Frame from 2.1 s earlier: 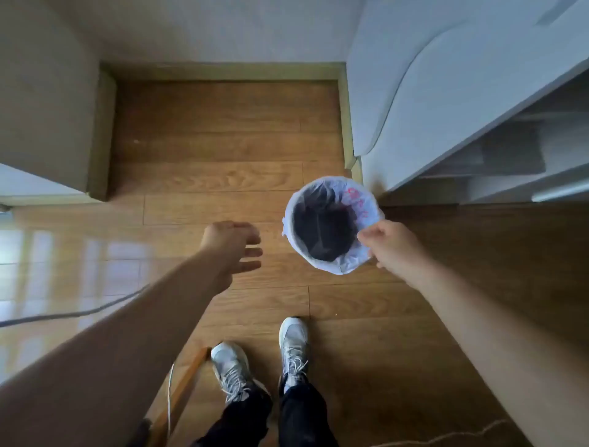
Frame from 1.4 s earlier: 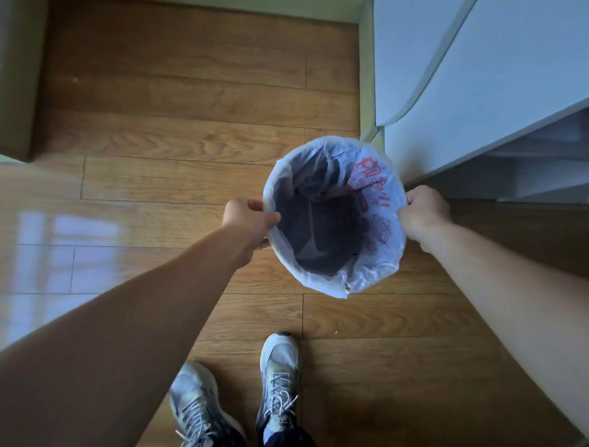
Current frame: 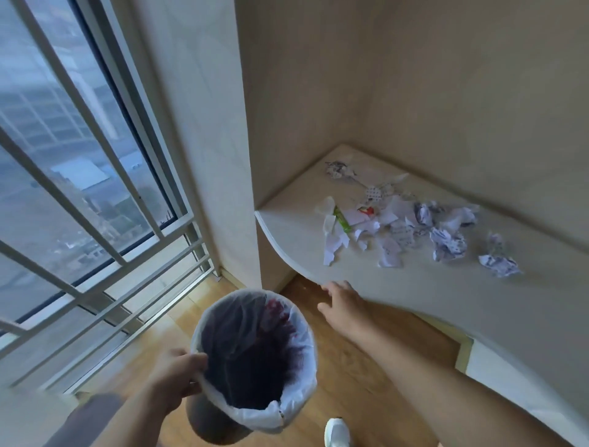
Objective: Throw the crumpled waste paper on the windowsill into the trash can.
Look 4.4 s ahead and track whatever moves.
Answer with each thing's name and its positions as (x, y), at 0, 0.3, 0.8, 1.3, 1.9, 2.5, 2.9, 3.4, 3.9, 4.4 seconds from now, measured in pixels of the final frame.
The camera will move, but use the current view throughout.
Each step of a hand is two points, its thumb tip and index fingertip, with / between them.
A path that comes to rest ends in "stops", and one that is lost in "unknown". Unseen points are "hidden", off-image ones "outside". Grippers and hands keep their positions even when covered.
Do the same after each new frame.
dark trash can with white liner: (250, 366) (264, 331) (275, 286) (267, 279) (259, 272) (268, 273) (256, 279) (260, 273) (262, 268) (254, 265)
paper scraps with green and red wrappers: (354, 226) (354, 226) (338, 228) (298, 243) (264, 273) hidden hidden hidden hidden hidden
folded white paper scrap: (389, 253) (389, 253) (389, 253) (389, 253) (389, 253) (373, 255) (280, 266) hidden hidden hidden
bunch of torn printed paper: (354, 179) (354, 179) (354, 179) (354, 179) (354, 179) (354, 179) (354, 179) (354, 179) (339, 186) (328, 216)
left hand: (204, 374)/(202, 369) (226, 334)/(223, 338) (244, 293)/(241, 298) (235, 285)/(230, 288) (233, 276)/(231, 278) (240, 277)/(237, 279) (236, 278)/(232, 280) (231, 277)/(230, 279) (231, 277)/(224, 281) (227, 273)/(221, 273)
right hand: (322, 304)/(325, 288) (359, 212)/(387, 193) (322, 233)/(329, 216) (273, 255)/(276, 235) (272, 262)/(270, 245) (352, 246)/(364, 237) (266, 265)/(262, 251) (334, 203)/(337, 182) (326, 194)/(328, 174) (321, 225)/(313, 198)

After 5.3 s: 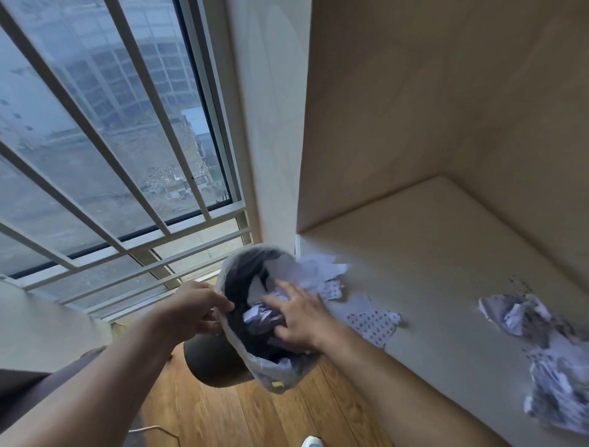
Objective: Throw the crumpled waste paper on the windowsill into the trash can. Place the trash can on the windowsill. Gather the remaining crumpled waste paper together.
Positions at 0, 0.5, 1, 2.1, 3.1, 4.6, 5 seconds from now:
dark trash can with white liner: (255, 323) (262, 330) (250, 336) (335, 239) (408, 251) (542, 257) (542, 257)
bunch of torn printed paper: (299, 295) (269, 333) (253, 345) hidden hidden hidden hidden
crumpled white paper ball: (515, 315) (515, 315) (515, 315) (515, 315) (515, 315) (472, 279) (471, 275)
crumpled printed paper wad: (559, 387) (559, 387) (559, 387) (559, 387) (559, 387) (527, 311) (542, 317)
left hand: (232, 310)/(229, 307) (240, 321)/(235, 317) (215, 328)/(214, 325) (248, 220)/(235, 221) (405, 161)/(394, 162) (524, 325)/(510, 262) (530, 339)/(534, 278)
right hand: (275, 328)/(260, 293) (326, 321)/(351, 295) (296, 338)/(300, 314) (452, 238)/(454, 230) outside (580, 321)/outside outside

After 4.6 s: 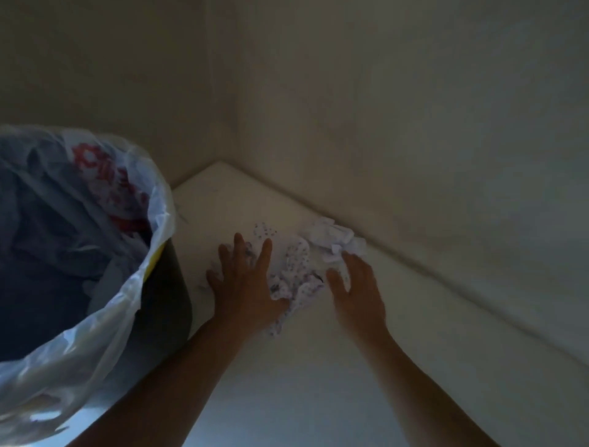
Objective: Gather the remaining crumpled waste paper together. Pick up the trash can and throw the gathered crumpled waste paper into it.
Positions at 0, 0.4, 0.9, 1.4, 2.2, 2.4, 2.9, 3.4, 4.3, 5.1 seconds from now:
dark trash can with white liner: (78, 281) (78, 281) (78, 281) (78, 281) (78, 281) (78, 281) outside outside outside outside
crumpled white paper ball: (230, 272) (226, 269) (225, 269) (228, 273) hidden hidden hidden hidden (87, 304) (87, 304)
crumpled printed paper wad: (290, 281) (302, 281) (296, 286) (290, 283) (230, 281) (148, 353) stops
small crumpled printed paper: (331, 238) (331, 238) (331, 238) (289, 225) hidden hidden hidden hidden (206, 260) (151, 209)
left hand: (292, 296)/(266, 237) (302, 307)/(290, 245) (288, 306)/(272, 246) (299, 313)/(262, 245) (300, 262)/(257, 215) (282, 180)/(242, 153) outside outside outside outside
right hand: (329, 271)/(344, 250) (385, 277)/(408, 271) (377, 269)/(402, 263) (287, 228)/(303, 198) (279, 212)/(285, 196) (277, 168)/(274, 159) (132, 193)/(146, 208) outside (195, 270)/(244, 245) (136, 253)/(176, 230)

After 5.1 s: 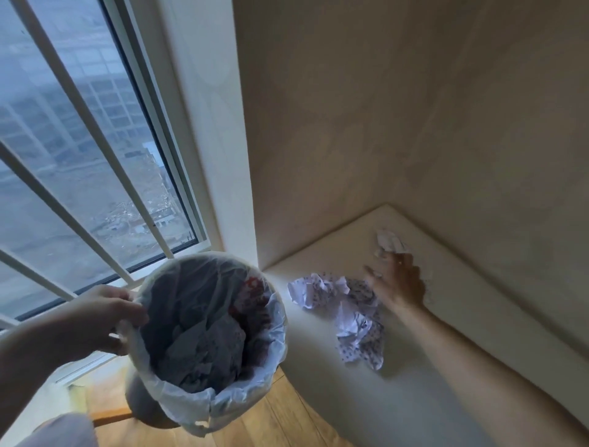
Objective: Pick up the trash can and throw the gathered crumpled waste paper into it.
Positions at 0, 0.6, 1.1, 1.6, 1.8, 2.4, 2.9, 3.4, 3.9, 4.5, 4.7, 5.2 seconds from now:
dark trash can with white liner: (204, 343) (197, 360) (175, 386) (230, 365) (231, 365) (232, 360) (231, 359) (235, 373) (233, 372) (236, 380) (236, 372) (236, 361)
crumpled white paper ball: (315, 290) (315, 290) (301, 292) (278, 306) (256, 330) (238, 354) hidden hidden hidden hidden hidden hidden
crumpled printed paper wad: (360, 330) (360, 330) (360, 330) (360, 330) (360, 330) (360, 330) (360, 330) (289, 344) (241, 396) (241, 404) (243, 392) (250, 379)
flat printed paper scrap: hidden hidden hidden hidden (408, 292) (408, 292) (408, 292) (408, 292) (408, 292) (408, 292) (408, 293) (374, 294)
left hand: (140, 327)/(141, 326) (134, 362)/(126, 352) (119, 383)/(118, 376) (193, 365)/(190, 362) (197, 359)/(197, 355) (201, 352)/(201, 346) (205, 354)/(206, 350) (207, 368)/(207, 364) (203, 368)/(203, 366) (201, 374)/(201, 370) (202, 364)/(203, 361) (208, 356)/(208, 352)
right hand: (361, 267)/(378, 258) (330, 259)/(348, 244) (311, 279)/(328, 251) (290, 298)/(297, 264) (256, 316)/(259, 285) (316, 264)/(324, 251) (281, 302)/(284, 276) (270, 325)/(280, 301) (296, 323)/(305, 303) (316, 337)/(326, 314) (386, 289)/(404, 268) (360, 294)/(365, 274)

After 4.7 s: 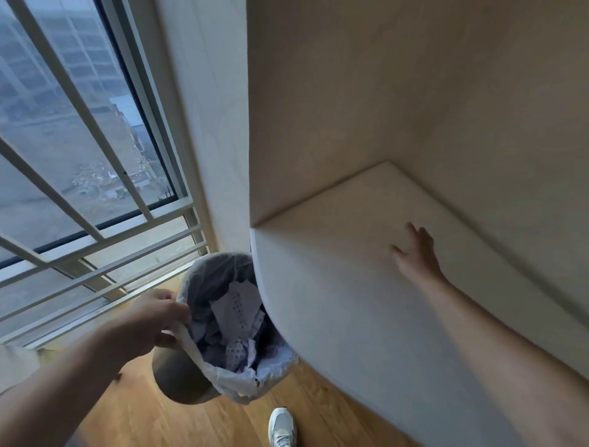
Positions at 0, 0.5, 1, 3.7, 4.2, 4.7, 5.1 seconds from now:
dark trash can with white liner: (225, 332) (229, 317) (216, 322) (318, 229) (309, 232) (265, 257) (171, 333)
crumpled printed paper wad: (237, 352) (248, 334) hidden (419, 213) (405, 226) (365, 287) (170, 398)
flat printed paper scrap: (414, 251) (376, 252) (250, 306) hidden hidden hidden hidden
left hand: (189, 323)/(190, 320) (196, 315)/(195, 311) (195, 314)/(194, 311) (223, 198)/(231, 195) (238, 202)/(224, 213) (170, 256)/(147, 249) (64, 335)/(59, 331)
right hand: (390, 247)/(409, 226) (360, 253)/(365, 233) (230, 325)/(220, 302) unknown

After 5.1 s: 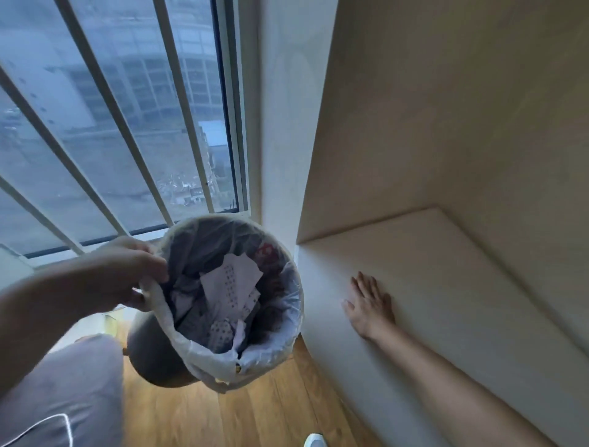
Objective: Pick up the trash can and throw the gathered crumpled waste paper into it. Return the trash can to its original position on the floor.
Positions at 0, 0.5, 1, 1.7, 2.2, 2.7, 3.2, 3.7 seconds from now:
dark trash can with white liner: (221, 306) (235, 319) (249, 318) (199, 364) outside outside outside outside
crumpled printed paper wad: (222, 334) (239, 340) (257, 338) (201, 391) outside outside outside outside
left hand: (155, 286)/(155, 281) (205, 308)/(204, 306) (218, 309)/(219, 305) (159, 348)/(160, 344) outside/(235, 446) outside outside outside
right hand: (344, 298)/(353, 277) (308, 305)/(322, 279) (297, 313)/(299, 286) (265, 375)/(276, 367) outside outside outside outside

